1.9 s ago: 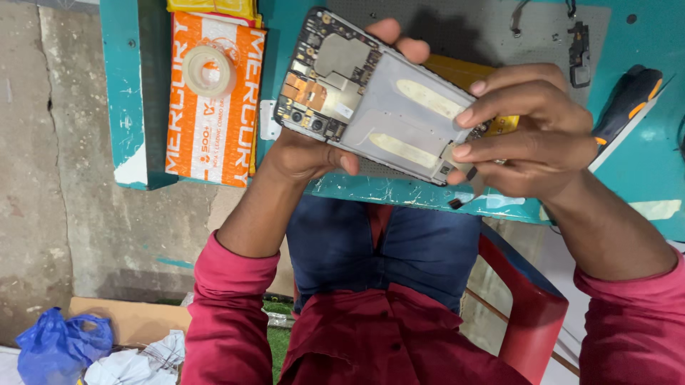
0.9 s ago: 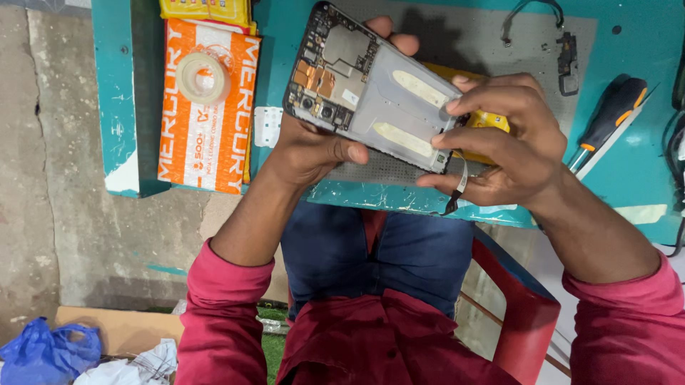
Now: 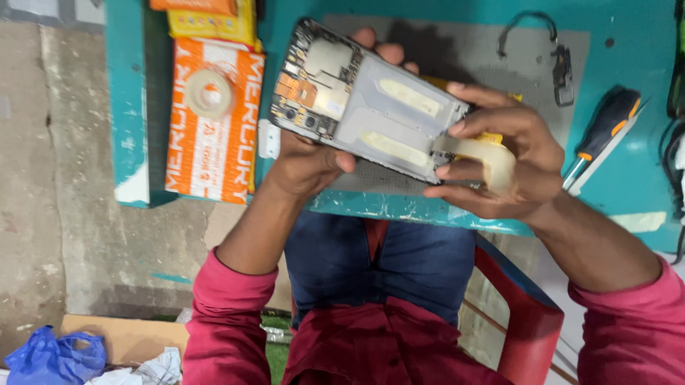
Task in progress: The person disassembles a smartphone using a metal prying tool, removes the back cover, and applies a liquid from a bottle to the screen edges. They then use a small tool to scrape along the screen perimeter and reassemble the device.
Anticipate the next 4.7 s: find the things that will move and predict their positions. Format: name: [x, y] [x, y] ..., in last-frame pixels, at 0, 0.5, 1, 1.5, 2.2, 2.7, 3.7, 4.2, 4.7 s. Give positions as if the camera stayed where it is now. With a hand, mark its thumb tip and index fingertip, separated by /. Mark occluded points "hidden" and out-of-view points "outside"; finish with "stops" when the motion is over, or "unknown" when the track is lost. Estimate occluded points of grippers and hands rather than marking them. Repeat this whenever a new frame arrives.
black smartphone with open back: [369, 103] [374, 106] [374, 123] [372, 122] [373, 119] [383, 112] [384, 87] [368, 77] [362, 75]
left hand: [355, 170]/[362, 49] [368, 173]/[359, 32] [368, 194]/[365, 51] [369, 186]/[359, 50] [375, 179]/[359, 52] [385, 165]/[370, 49] [397, 154]/[380, 36] [375, 129]/[359, 31] [346, 118]/[365, 27]
right hand: [428, 198]/[448, 169] [422, 176]/[443, 147] [422, 183]/[442, 165] [423, 188]/[444, 166] [422, 184]/[445, 163] [433, 183]/[456, 152] [421, 165]/[448, 137] unknown

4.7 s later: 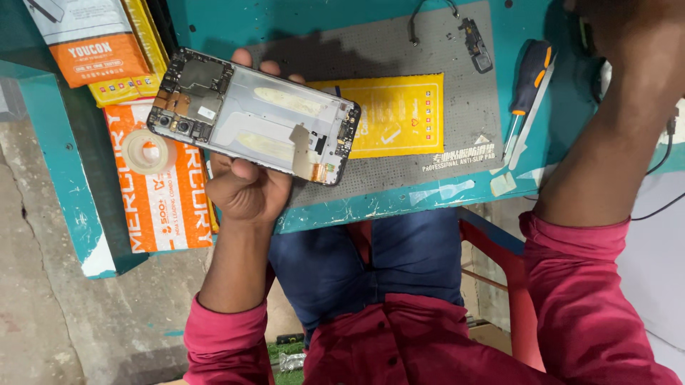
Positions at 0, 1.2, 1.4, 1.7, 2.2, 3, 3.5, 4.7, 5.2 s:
black smartphone with open back: [255, 117] [289, 124] [293, 135] [294, 146] [294, 158] [297, 162] [302, 156] [296, 152] [293, 156]
silver metal tweezers: [531, 115] [540, 79] [568, 86] [548, 115] [506, 180] [406, 236] [460, 237] [383, 293] [380, 289]
left hand: [244, 171]/[248, 63] [311, 178]/[278, 74] [319, 192]/[280, 84] [315, 212]/[286, 93] [306, 233]/[293, 102] [305, 239]/[306, 106] [308, 233]/[307, 103] [300, 213]/[287, 99] [311, 228]/[297, 116]
right hand: [628, 15]/[643, 5] [538, 108]/[562, 86] [564, 105]/[574, 110] [568, 118]/[566, 118] [547, 183]/[526, 172] [425, 183]/[420, 159] [505, 190]/[502, 174] [409, 240]/[420, 233] [408, 233]/[416, 229]

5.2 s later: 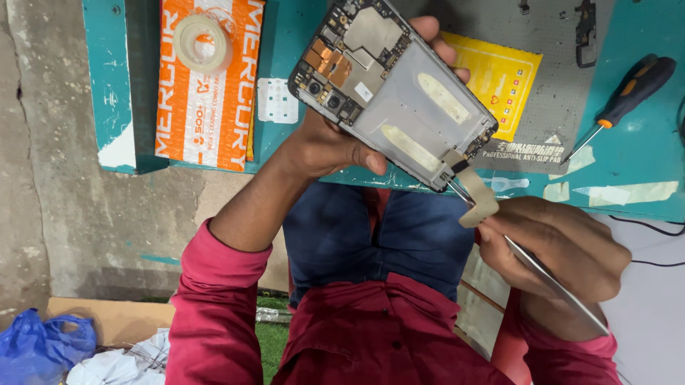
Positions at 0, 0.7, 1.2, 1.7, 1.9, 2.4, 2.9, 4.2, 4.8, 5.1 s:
black smartphone with open back: [394, 88] [408, 83] [393, 107] [394, 103] [396, 104] [391, 104] [399, 123] [412, 75] [410, 87] [411, 84]
silver metal tweezers: [524, 255] [524, 167] [518, 175] [517, 171] [526, 163] [612, 186] [493, 173] [478, 166] [472, 176] [490, 194]
left hand: [389, 175]/[409, 43] [424, 156]/[416, 45] [410, 162]/[406, 73] [410, 160]/[406, 71] [411, 158]/[407, 69] [407, 162]/[403, 64] [412, 169]/[414, 81] [387, 95]/[363, 40] [434, 142]/[351, 71] [431, 142]/[353, 72]
right hand: [477, 212]/[492, 210] [480, 150]/[477, 146] [467, 155]/[470, 154] [466, 152]/[470, 157] [486, 145]/[484, 145] [555, 155]/[560, 136] [445, 158]/[454, 139] [450, 157]/[453, 144] [439, 171]/[452, 156] [464, 175]/[472, 152]

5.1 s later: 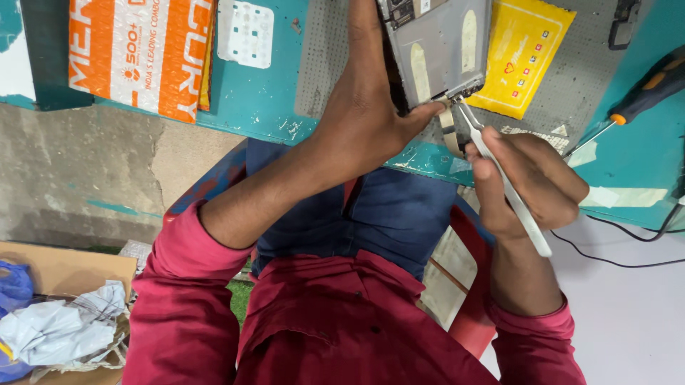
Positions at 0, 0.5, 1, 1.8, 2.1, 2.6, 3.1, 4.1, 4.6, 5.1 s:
black smartphone with open back: [433, 24] [441, 23] [503, 52] [441, 50] [430, 53] [432, 46] [446, 41] [460, 47] [453, 43] [465, 6]
silver metal tweezers: [503, 180] [492, 181] [516, 174] [529, 161] [531, 156] [522, 165] [486, 172] [471, 100] [475, 94] outside
left hand: [440, 106]/outside [437, 106]/outside [423, 124]/[456, 38] [403, 138]/[460, 43] [403, 140]/[465, 29] [409, 135]/[461, 25] [404, 125]/[459, 39] [426, 120]/[489, 24] [424, 116]/[479, 15] [449, 117]/outside
right hand: [478, 153]/[492, 127] [469, 143]/[469, 127] [482, 140]/[483, 121] [484, 128]/[482, 113] [480, 124]/[478, 113] [455, 145]/[462, 131] [506, 149]/[462, 131] [512, 112]/[489, 98] [510, 112]/[489, 100] outside

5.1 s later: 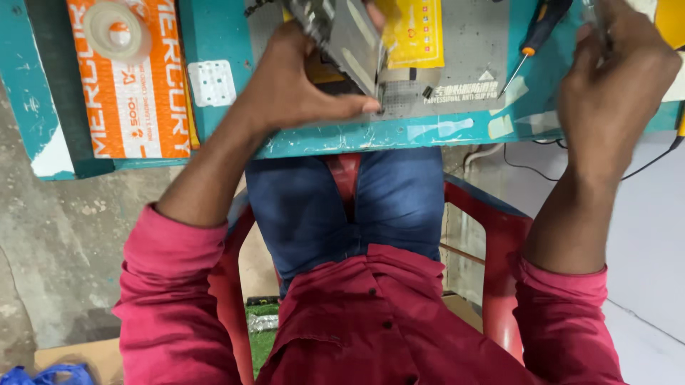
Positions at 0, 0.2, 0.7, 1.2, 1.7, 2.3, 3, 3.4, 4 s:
black smartphone with open back: [348, 37] [389, 35] [338, 34] [384, 52] [391, 76] [386, 87] [355, 88] [356, 90] [352, 95]
silver metal tweezers: [597, 24] [618, 7] [601, 25] stops
left hand: [372, 115]/[366, 22] [391, 118]/outside [385, 118]/[335, 36] [339, 100]/[358, 87] [330, 111]/[359, 112] [345, 149]/[361, 125] [319, 118]/[367, 83] stops
right hand: [587, 44]/[586, 14] [620, 36]/outside [404, 133]/[427, 83] [394, 141]/[402, 136] [391, 149]/[391, 127] [399, 157]/[412, 163] [406, 164]/[392, 135] [409, 167]/[392, 132] [415, 167]/[387, 136]

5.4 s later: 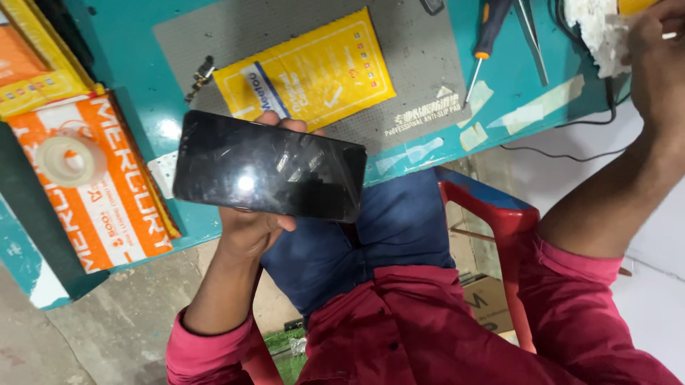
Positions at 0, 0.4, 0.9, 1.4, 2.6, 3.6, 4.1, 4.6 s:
black smartphone with open back: [270, 166] [271, 163] [283, 177] [308, 189] [316, 184] [323, 190] stops
thin metal prying blade: hidden hidden [381, 135] [388, 135] [398, 147] [388, 151] [385, 149] [382, 150]
left hand: [292, 227]/[270, 121] [301, 221]/[266, 117] [333, 202]/[256, 155] [335, 210]/[291, 165] [346, 220]/[307, 155] [347, 216]/[315, 161] stops
right hand: [649, 39]/[641, 32] [600, 57]/[585, 63] [398, 132]/[402, 121] [419, 135]/[417, 127] [409, 145]/[410, 138] [414, 147]/[405, 147] [413, 148]/[402, 146] [406, 153]/[398, 147]

